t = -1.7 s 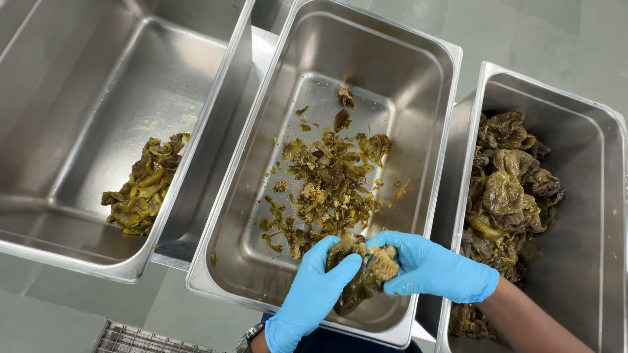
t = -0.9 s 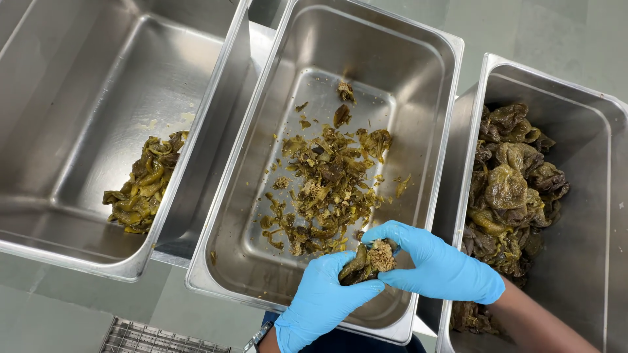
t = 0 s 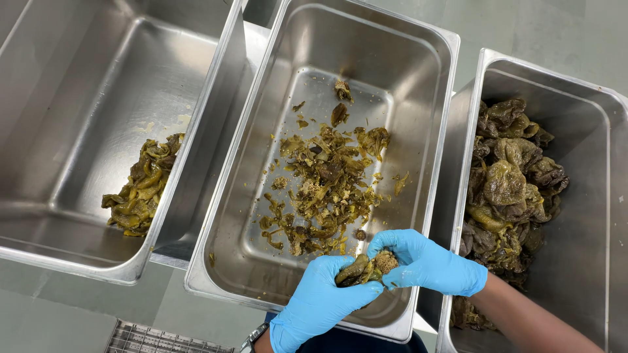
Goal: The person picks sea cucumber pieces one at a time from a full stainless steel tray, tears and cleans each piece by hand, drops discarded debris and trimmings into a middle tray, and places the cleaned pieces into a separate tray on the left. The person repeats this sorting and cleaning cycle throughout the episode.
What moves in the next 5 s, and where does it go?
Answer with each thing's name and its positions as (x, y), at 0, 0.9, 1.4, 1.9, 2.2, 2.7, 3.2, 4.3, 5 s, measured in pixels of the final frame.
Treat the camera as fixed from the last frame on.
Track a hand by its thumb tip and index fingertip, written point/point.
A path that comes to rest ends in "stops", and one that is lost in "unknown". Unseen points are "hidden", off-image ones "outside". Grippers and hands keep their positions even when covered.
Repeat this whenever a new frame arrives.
olive-green sea cucumber piece: (359, 271) (362, 271) (362, 277) (341, 272) (323, 265) (319, 268) (346, 266) (361, 268) (329, 248)
tan seedy core: (386, 261) (383, 262) (382, 259) (386, 242) (395, 215) (343, 194) stops
left hand: (377, 288)/(382, 274) (374, 288)/(372, 281) (368, 293)/(372, 281) (357, 277)/(360, 266) (334, 257)/(332, 242) (324, 251)/(324, 236) (348, 271)/(353, 256) (354, 278)/(357, 260) (324, 258)/(318, 232)
right hand: (387, 281)/(370, 262) (385, 281)/(370, 270) (388, 277)/(373, 264) (392, 253)/(376, 242) (414, 208)/(392, 202) (423, 214)/(402, 188) (358, 264)/(348, 223) (385, 251)/(374, 239) (358, 244)/(344, 224)

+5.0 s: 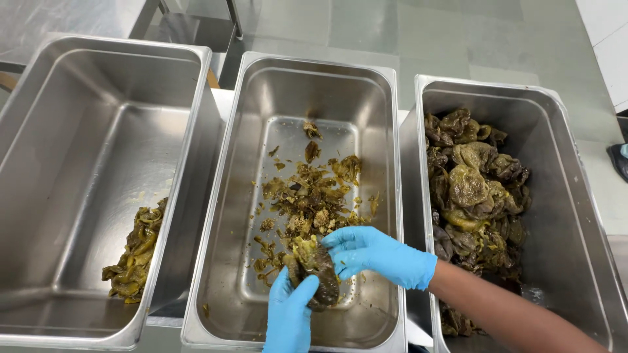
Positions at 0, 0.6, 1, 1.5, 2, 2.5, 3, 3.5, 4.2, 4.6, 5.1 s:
olive-green sea cucumber piece: (314, 269) (325, 266) (325, 261) (341, 238) (312, 276) (317, 263) (318, 268) (318, 270) (305, 264) (310, 265) (315, 263)
left hand: (312, 279)/(305, 256) (324, 278)/(315, 252) (321, 273)/(313, 249) (296, 263)/(292, 245) (286, 269)/(306, 251) (324, 277)/(318, 252) (327, 276)/(328, 258) (320, 271)/(319, 256) (323, 278)/(316, 250) (322, 284)/(312, 244) (317, 286)/(303, 240)
right hand: (337, 259)/(324, 244) (338, 260)/(330, 250) (340, 254)/(333, 244) (350, 236)/(343, 230) (321, 273)/(312, 260) (339, 258)/(339, 230) (337, 284)/(332, 265) (342, 281)/(341, 271) (343, 286)/(330, 268) (355, 290)/(344, 282) (356, 280)/(357, 268)

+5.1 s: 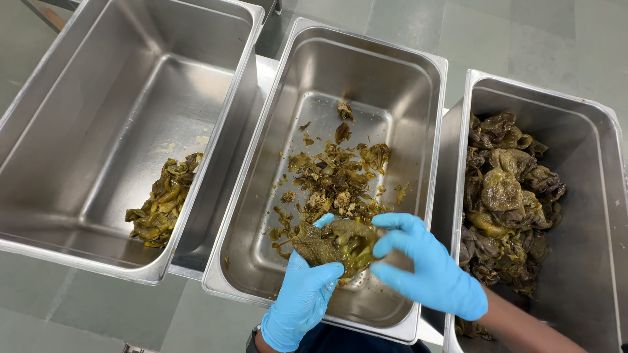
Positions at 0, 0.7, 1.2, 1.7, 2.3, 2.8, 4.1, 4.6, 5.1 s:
olive-green sea cucumber piece: (338, 245) (349, 237) (331, 252) (331, 242) (355, 234) (363, 240) (392, 240) (376, 236) (370, 230)
left hand: (338, 267)/(328, 221) (339, 249)/(329, 223) (330, 251)/(315, 221) (332, 233)/(332, 204) (351, 236)/(355, 217) (371, 259)/(378, 206) (379, 240)/(381, 226) (365, 226)/(366, 227) (355, 221)/(359, 216)
right hand: (377, 268)/(380, 256) (370, 220)/(358, 223) (342, 269)/(331, 256) (346, 261)/(321, 254) (368, 276)/(382, 240) (376, 241)/(367, 219) (403, 228)/(393, 224) (385, 231)/(375, 216) (384, 225)/(377, 213)

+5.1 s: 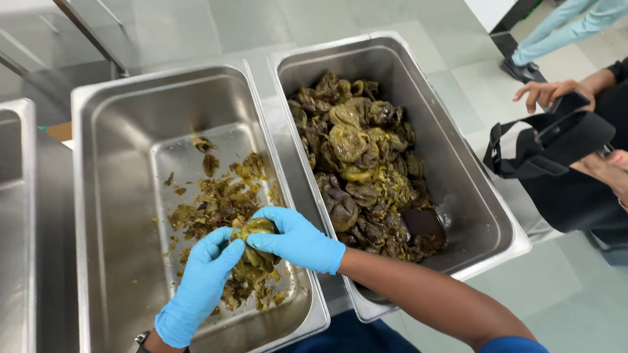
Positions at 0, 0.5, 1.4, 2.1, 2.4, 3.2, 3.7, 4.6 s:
left hand: (241, 245)/(247, 236) (242, 250)/(244, 241) (235, 242)/(240, 235) (241, 247)/(246, 227) (243, 249)/(247, 240) (240, 248)/(243, 244) (235, 244)/(236, 235) (232, 234)/(235, 224)
right hand: (252, 240)/(246, 231) (251, 242)/(245, 234) (254, 238)/(244, 230) (261, 220)/(251, 213) (256, 234)/(246, 224) (256, 238)/(247, 232) (260, 223)/(252, 220) (276, 211)/(265, 207)

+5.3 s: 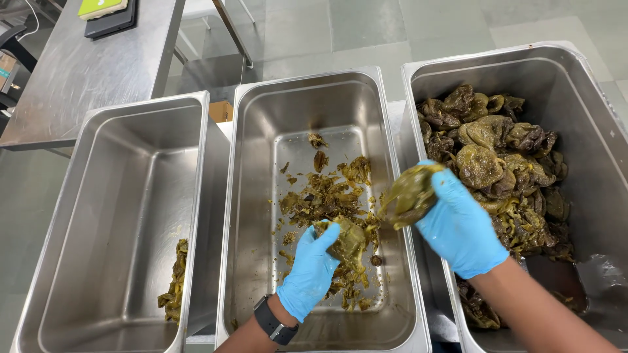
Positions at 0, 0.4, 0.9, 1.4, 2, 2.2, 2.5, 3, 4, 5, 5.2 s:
olive-green sea cucumber piece: (347, 241) (344, 235) (349, 236) (359, 240) (360, 253) (350, 244) (341, 244) (335, 237) (330, 238) (330, 242) (320, 236)
left hand: (329, 224)/(334, 222) (335, 240)/(332, 213) (323, 228)/(323, 216) (332, 227)/(334, 220) (341, 233)/(355, 228) (341, 234)/(348, 227) (335, 230)/(339, 228) (324, 225)/(328, 223) (320, 227)/(320, 218) (310, 230)/(312, 224) (305, 225)/(308, 220)
right hand: (442, 174)/(422, 165) (413, 203)/(406, 168) (377, 221)/(359, 209) (374, 231)/(355, 215) (360, 229)/(355, 212) (372, 233)/(356, 220) (371, 255)/(348, 245) (362, 277)/(350, 267) (352, 298)/(360, 288) (377, 295)/(373, 288) (367, 327)/(354, 318)

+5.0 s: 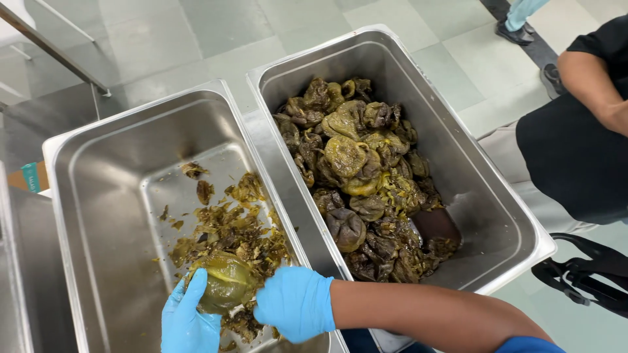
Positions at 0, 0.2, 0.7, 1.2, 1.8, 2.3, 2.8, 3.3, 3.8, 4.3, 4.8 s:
left hand: (201, 276)/(203, 268) (191, 275)/(195, 267) (197, 275)/(201, 268) (215, 276)/(219, 268) (203, 275)/(206, 270) (192, 278)/(191, 271) (205, 275)/(210, 260) (193, 270)/(207, 260) (196, 269)/(208, 259) (218, 268)/(219, 258) (214, 267)/(214, 256)
right hand: (284, 318)/(281, 311) outside (267, 346)/(267, 336) (254, 309)/(226, 286) (275, 319)/(277, 311) (269, 338)/(266, 327) (258, 316)/(263, 306) (265, 287)/(239, 283) (266, 281)/(231, 274) (271, 281)/(241, 277) (267, 277)/(250, 277)

